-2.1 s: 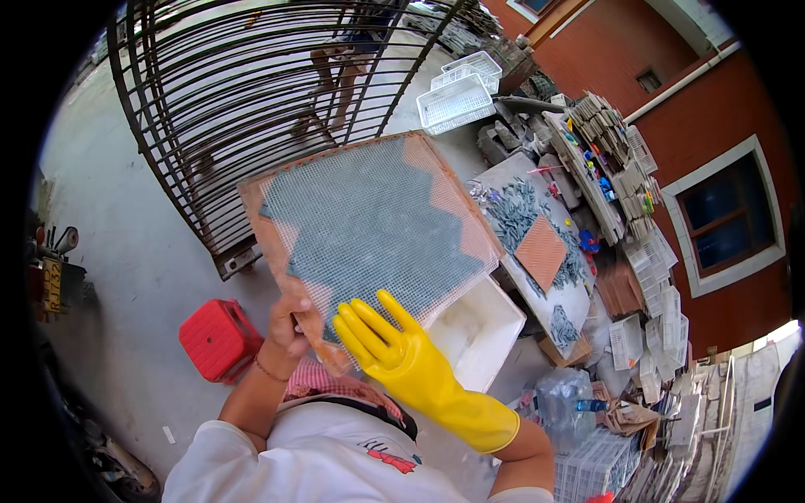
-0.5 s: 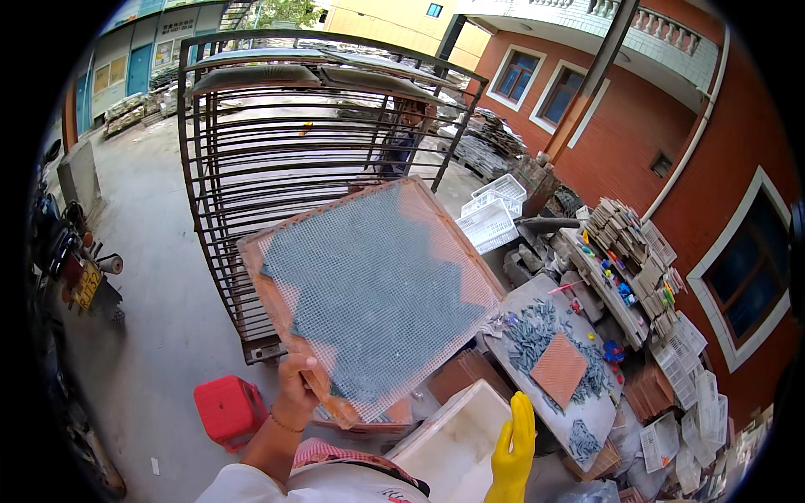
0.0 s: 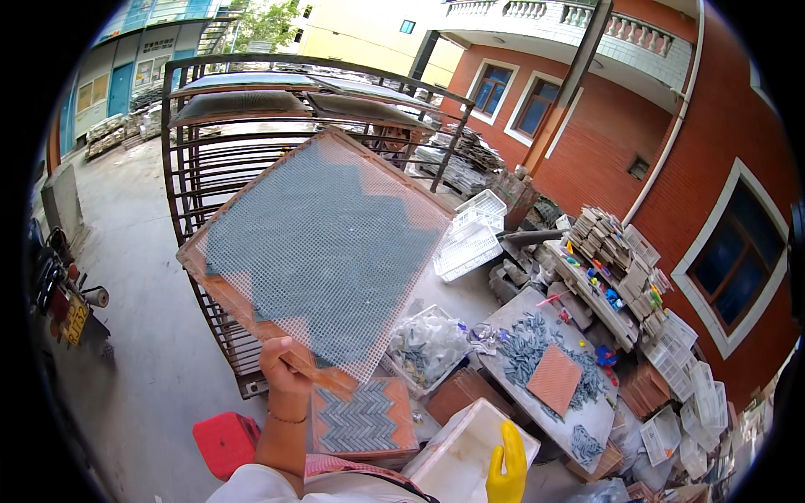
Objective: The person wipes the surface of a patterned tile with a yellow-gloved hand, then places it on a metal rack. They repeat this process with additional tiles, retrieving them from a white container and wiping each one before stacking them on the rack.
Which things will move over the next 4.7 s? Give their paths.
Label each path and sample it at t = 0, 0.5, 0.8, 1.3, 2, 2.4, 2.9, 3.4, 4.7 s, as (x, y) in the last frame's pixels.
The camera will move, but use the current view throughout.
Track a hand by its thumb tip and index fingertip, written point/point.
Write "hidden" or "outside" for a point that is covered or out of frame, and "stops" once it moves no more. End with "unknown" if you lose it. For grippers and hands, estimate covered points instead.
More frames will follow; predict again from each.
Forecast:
orange tile tray with mesh-covered gray mosaic: (317, 251) (253, 198) (227, 164) (235, 141) (237, 136) (241, 139) hidden hidden hidden
small metal thread snips: hidden hidden hidden hidden hidden hidden hidden (418, 501) (428, 486)
left hand: (281, 339)/(279, 352) (247, 260)/(246, 284) (244, 190)/(236, 208) (248, 134)/(242, 140) (256, 135)/(253, 143) (271, 221)/(270, 234) (331, 447)/(329, 459) (415, 502)/outside (428, 488)/(425, 492)
right hand: (508, 452)/(515, 434) (486, 442)/(491, 426) (477, 436)/(481, 420) (462, 433)/(464, 418) (449, 426)/(447, 410) (439, 438)/(439, 424) outside outside (480, 497)/(475, 495)

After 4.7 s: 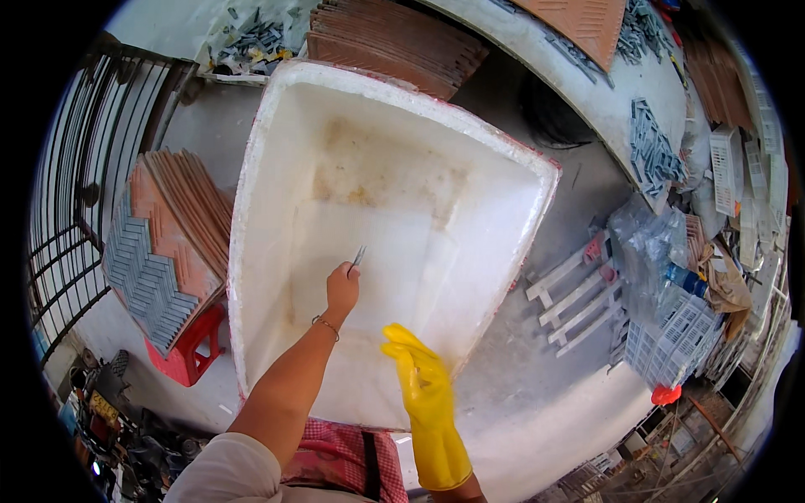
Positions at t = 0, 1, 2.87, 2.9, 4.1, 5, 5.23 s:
white mesh sheet: (367, 267) (367, 267) (412, 251) (414, 252) (371, 259) stops
small metal thread snips: (356, 260) (351, 296) (251, 310) (252, 311) (332, 336) (362, 242) (368, 237)
left hand: (355, 265)/(355, 272) (348, 308)/(352, 319) (270, 318)/(253, 310) (271, 318)/(253, 310) (332, 350)/(332, 343) (367, 247)/(369, 252) (371, 247)/(372, 250)
right hand: (404, 356)/(392, 349) (371, 252)/(380, 232) (488, 253)/(497, 253) (498, 253)/(506, 254) (381, 328)/(378, 319) (422, 295)/(420, 278) (419, 289)/(417, 271)

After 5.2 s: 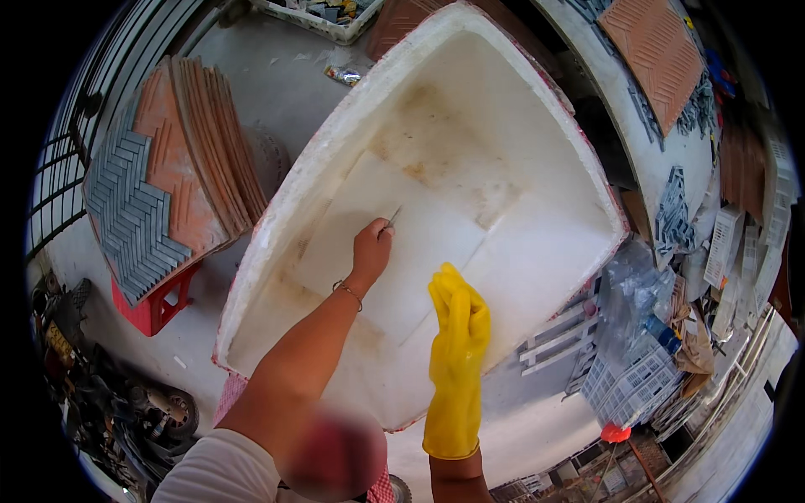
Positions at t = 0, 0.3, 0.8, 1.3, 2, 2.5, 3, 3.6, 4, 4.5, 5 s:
small metal thread snips: (391, 220) (380, 276) (216, 260) (225, 267) (240, 267) (231, 268) (232, 266) (231, 262) (228, 264) (221, 252) (213, 244)
left hand: (392, 231)/(392, 235) (380, 288)/(379, 284) (217, 280)/(218, 260) (231, 279)/(228, 248) (248, 274)/(249, 255) (241, 274)/(240, 255) (240, 274)/(239, 252) (237, 272)/(236, 252) (237, 273)/(236, 253) (225, 263)/(222, 256) (216, 257)/(212, 239)
right hand: (463, 296)/(460, 275) (451, 259)/(452, 240) (334, 237)/(342, 209) (302, 252)/(307, 226) (283, 302)/(272, 289) (373, 211)/(373, 186) (337, 229)/(348, 198) (343, 233)/(345, 205) (328, 265)/(335, 238) (438, 231)/(474, 234) (418, 210)/(460, 199)

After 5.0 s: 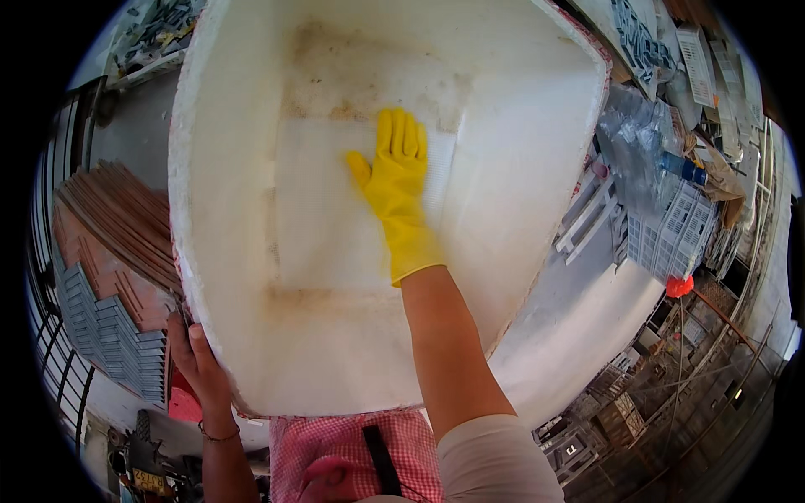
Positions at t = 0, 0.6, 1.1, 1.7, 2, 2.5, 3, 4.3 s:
white mesh sheet: (355, 207) (355, 207) (355, 207) (355, 207) (355, 207) (355, 207) (355, 207) (427, 365)
small metal thread snips: (185, 312) (205, 301) (196, 314) (354, 180) (374, 158) (374, 155) (369, 162) (275, 412)
left hand: (192, 323)/(184, 307) (213, 306)/(211, 295) (199, 320)/(190, 305) (352, 186)/(353, 202) (368, 169)/(370, 188) (368, 164)/(370, 183) (363, 171)/(364, 189) (269, 426)/(280, 427)
right hand: (363, 153)/(400, 117) (322, 230)/(338, 210) (340, 255)/(320, 243) (456, 241)/(433, 227) (494, 184)/(468, 172) (504, 143)/(476, 132) (507, 113)/(479, 107) (590, 302)/(556, 269)

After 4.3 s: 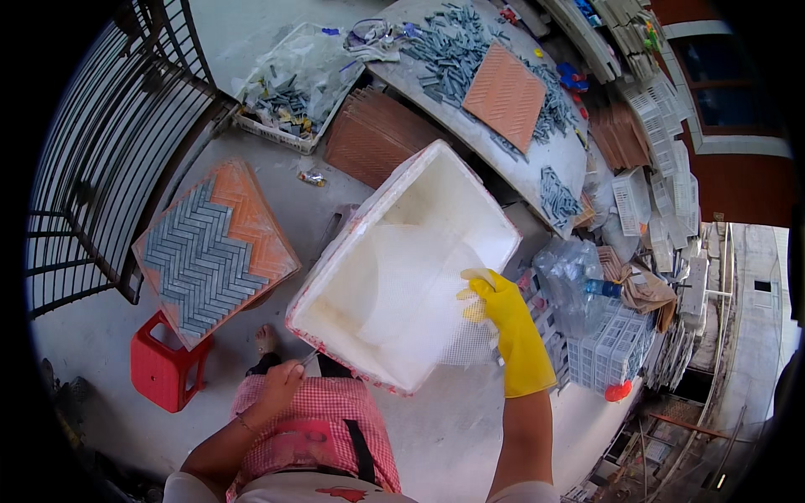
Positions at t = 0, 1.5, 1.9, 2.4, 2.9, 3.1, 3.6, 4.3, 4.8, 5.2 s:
white mesh sheet: (425, 292) (204, 268) (211, 266) (211, 265) (214, 264) (213, 265) (216, 265) (219, 264) (213, 263) (215, 259)
small metal thread snips: (307, 360) (227, 439) (229, 438) (231, 435) (233, 436) (230, 434) (231, 435) (233, 433) (186, 287) (177, 260)
left hand: (300, 365)/(300, 377) (226, 444)/(238, 452) (227, 443)/(240, 451) (229, 441)/(241, 448) (231, 441)/(242, 449) (230, 441)/(243, 451) (230, 441)/(242, 449) (232, 439)/(244, 446) (188, 292)/(192, 301) (177, 263)/(180, 271)
right hand: (478, 283)/(468, 278) (242, 238)/(234, 246) (245, 237)/(239, 246) (239, 237)/(239, 242) (249, 230)/(253, 240) (248, 229)/(258, 237) (250, 226)/(259, 235) (253, 227)/(267, 236) stops

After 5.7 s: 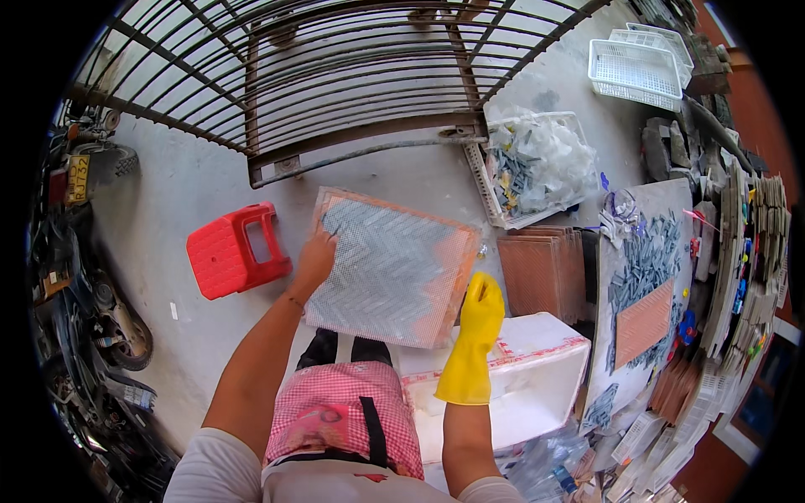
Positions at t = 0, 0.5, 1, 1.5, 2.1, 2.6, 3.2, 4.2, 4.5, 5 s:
small metal thread snips: (333, 234) (250, 328) (272, 318) (297, 283) (294, 277) (288, 277) stops
left hand: (332, 241)/(327, 246) (248, 331)/(253, 346) (271, 319)/(277, 332) (305, 287)/(304, 288) (301, 285)/(300, 285) stops
right hand: (466, 277)/(478, 277) (318, 319)/(316, 287) (350, 230)/(379, 207) (387, 214)/(419, 195) (413, 226)/(446, 208) (401, 220)/(428, 194) (379, 230)/(403, 198) (377, 297)/(403, 271) (356, 293)/(386, 268) (372, 284)/(389, 254)

